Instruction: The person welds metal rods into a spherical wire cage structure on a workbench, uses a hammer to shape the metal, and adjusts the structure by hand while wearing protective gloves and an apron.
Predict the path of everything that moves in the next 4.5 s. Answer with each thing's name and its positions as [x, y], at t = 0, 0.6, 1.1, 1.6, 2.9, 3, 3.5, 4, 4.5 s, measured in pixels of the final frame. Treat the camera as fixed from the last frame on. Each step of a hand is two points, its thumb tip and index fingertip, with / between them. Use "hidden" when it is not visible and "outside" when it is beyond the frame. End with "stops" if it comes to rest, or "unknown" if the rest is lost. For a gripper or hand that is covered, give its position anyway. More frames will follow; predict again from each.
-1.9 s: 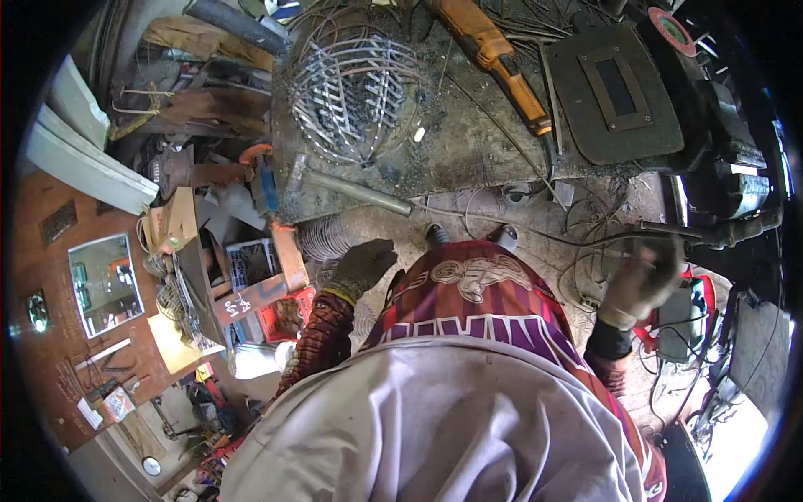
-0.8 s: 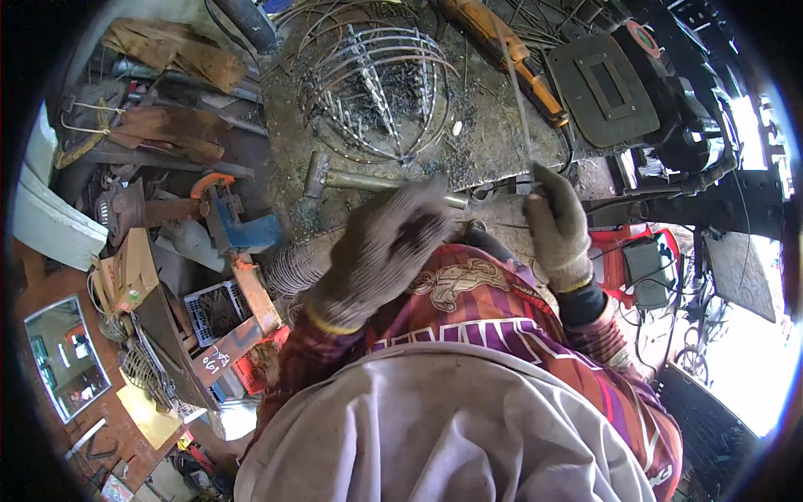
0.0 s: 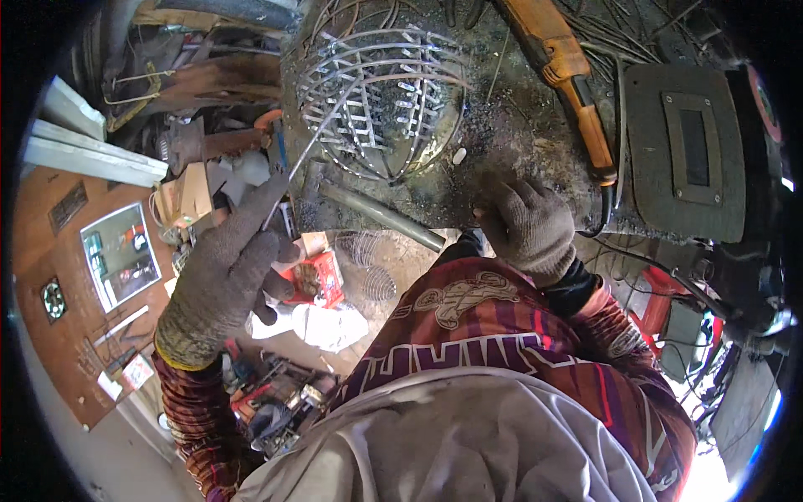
thin straight metal rod: [305, 153] [349, 129] [353, 127] [353, 129] [360, 121] stops
left hand: [269, 234]/[278, 191] [348, 199]/[339, 153] [355, 200]/[338, 152] [360, 203]/[339, 156] [365, 212]/[349, 165] [364, 217]/[350, 167] [366, 227]/[351, 176] [364, 229]/[350, 176] [363, 214]/[352, 160]
right hand: [484, 213]/[488, 182] [490, 222]/[483, 191] [489, 147]/[492, 101] [468, 115]/[462, 78] [471, 119]/[464, 82] [472, 118]/[465, 82] [468, 121]/[463, 87] [471, 112]/[476, 69] [469, 122]/[465, 80]

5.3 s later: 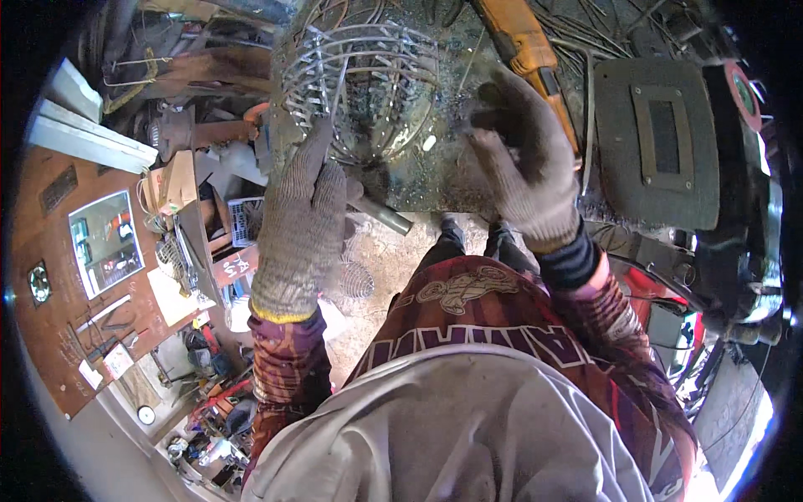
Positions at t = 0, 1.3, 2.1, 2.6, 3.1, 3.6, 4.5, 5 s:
welding electrode holder with electrode: [750, 333] [755, 286] [675, 92] [713, 114] [699, 120] [686, 111] [660, 96] [656, 94]
left hand: [336, 171]/[328, 126] [336, 126]/[346, 93] [347, 145]/[340, 107] [324, 185]/[320, 136] [330, 194]/[319, 145] [331, 190]/[321, 144] [329, 191]/[322, 147] [332, 198]/[321, 145]
right hand: [477, 137]/[497, 77] [722, 282]/[732, 274] [670, 149]/[663, 119] [690, 158]/[714, 126] [679, 195]/[700, 156] [672, 197]/[693, 158] [652, 185]/[670, 144] [649, 182]/[670, 138]

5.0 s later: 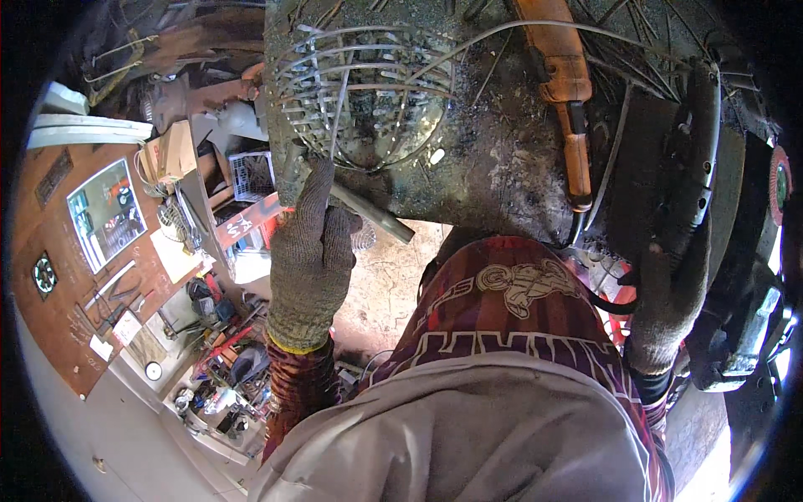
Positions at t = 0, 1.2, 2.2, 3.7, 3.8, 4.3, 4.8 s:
thin straight metal rod: [336, 120] [336, 120] [335, 121] [349, 122] [357, 122] [358, 121] [366, 126]
welding electrode holder with electrode: [694, 178] [695, 167] [708, 157] [731, 190] [730, 188] [592, 86] [503, 50]
left hand: [339, 221]/[325, 163] [338, 215]/[324, 163] [337, 213]/[325, 162] [334, 211]/[331, 161] [348, 216]/[347, 156] [361, 203]/[357, 153] [365, 204]/[357, 147]
right hand: [656, 245]/[692, 204] [658, 240]/[690, 200] [675, 234]/[713, 188] [682, 248]/[719, 217] [678, 249]/[714, 213] [555, 150]/[547, 125] [487, 94]/[467, 75]

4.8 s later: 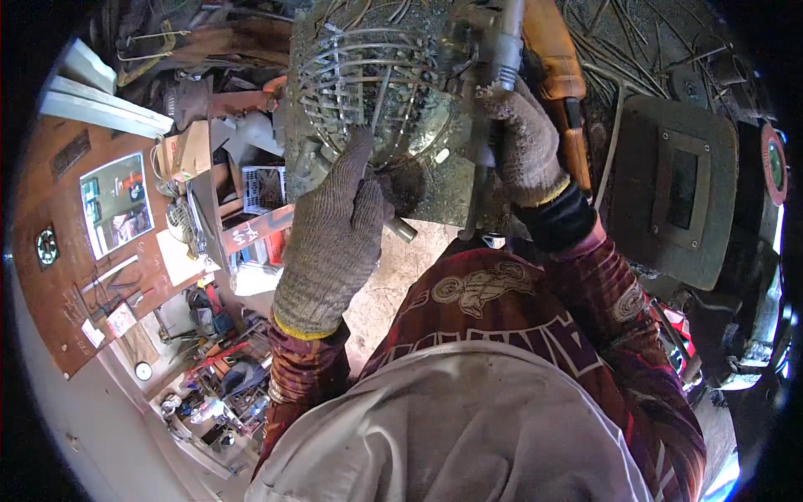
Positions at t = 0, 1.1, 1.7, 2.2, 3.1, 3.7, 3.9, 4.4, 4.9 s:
welding electrode holder with electrode: [504, 53] [526, 70] [638, 105] [646, 111] [651, 111] [653, 114] [653, 115] [655, 116] [717, 207]
left hand: [370, 183]/[367, 129] [375, 184]/[372, 135] [371, 191]/[362, 139] [376, 196]/[363, 145] [376, 203]/[364, 145] [373, 203]/[364, 147] [375, 205]/[365, 147] [379, 197]/[367, 144] [380, 186]/[373, 133]
right hand: [489, 91]/[472, 77] [508, 114]/[492, 97] [586, 153]/[589, 114] [584, 167]/[594, 125] [585, 171]/[590, 138] [579, 188]/[584, 140] [579, 184]/[583, 138] [575, 197]/[587, 145] [622, 244]/[661, 197]

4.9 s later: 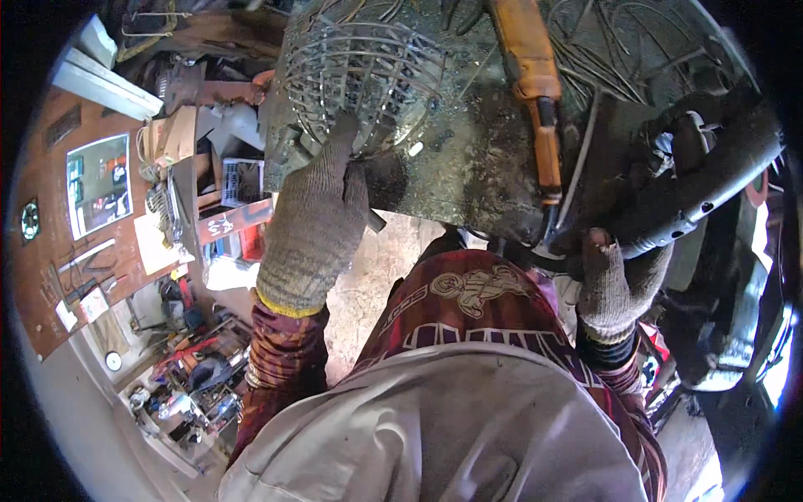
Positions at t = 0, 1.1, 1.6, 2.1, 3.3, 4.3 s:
thin straight metal rod: [348, 98] [367, 89] [368, 91] [365, 86] hidden [364, 96]
welding electrode holder with electrode: [690, 201] [619, 254] [643, 252] [643, 285] hidden [655, 194]
left hand: [354, 171]/[352, 120] [367, 149]/[356, 109] [366, 149]/[359, 113] [360, 152]/[362, 115] [363, 160]/[360, 124] [356, 169]/[363, 121]
right hand: [592, 236]/[633, 193] [569, 301]/[619, 281] [583, 308]/[602, 286] [564, 329]/[596, 297] [554, 312]/[588, 277] [600, 256]/[600, 224]

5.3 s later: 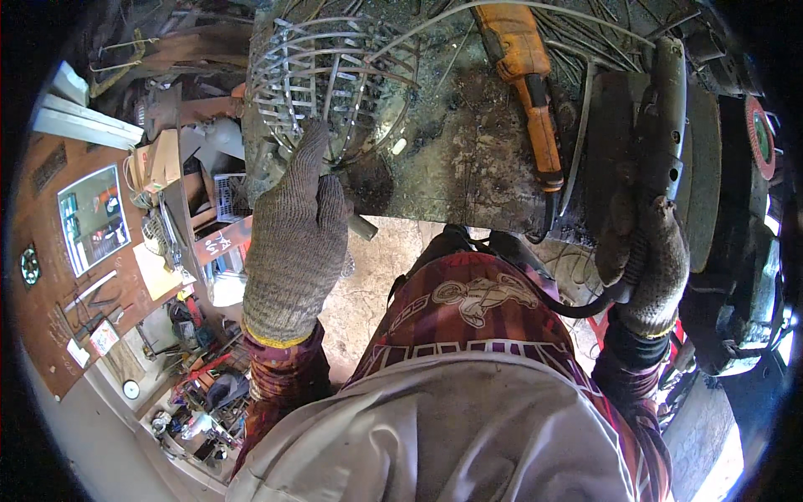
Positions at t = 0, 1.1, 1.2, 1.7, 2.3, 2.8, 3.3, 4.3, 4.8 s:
welding electrode holder with electrode: [662, 144] [658, 134] [664, 136] [690, 146] [660, 138] [656, 132] [688, 143] [662, 137] [691, 147]
left hand: [332, 183]/[324, 135] [333, 177]/[326, 127] [329, 181]/[321, 128] [328, 178]/[324, 123] [334, 181]/[326, 135] [335, 207]/[339, 177] [340, 184]/[339, 149] [337, 194]/[341, 139] [332, 187]/[341, 137]
right hand: [660, 200]/[625, 195] [666, 202]/[636, 180] [667, 205]/[637, 181] [678, 208]/[644, 189] [659, 192]/[625, 184] [658, 176]/[621, 175] [673, 204]/[634, 196] [659, 211]/[632, 187] [685, 201]/[647, 186]

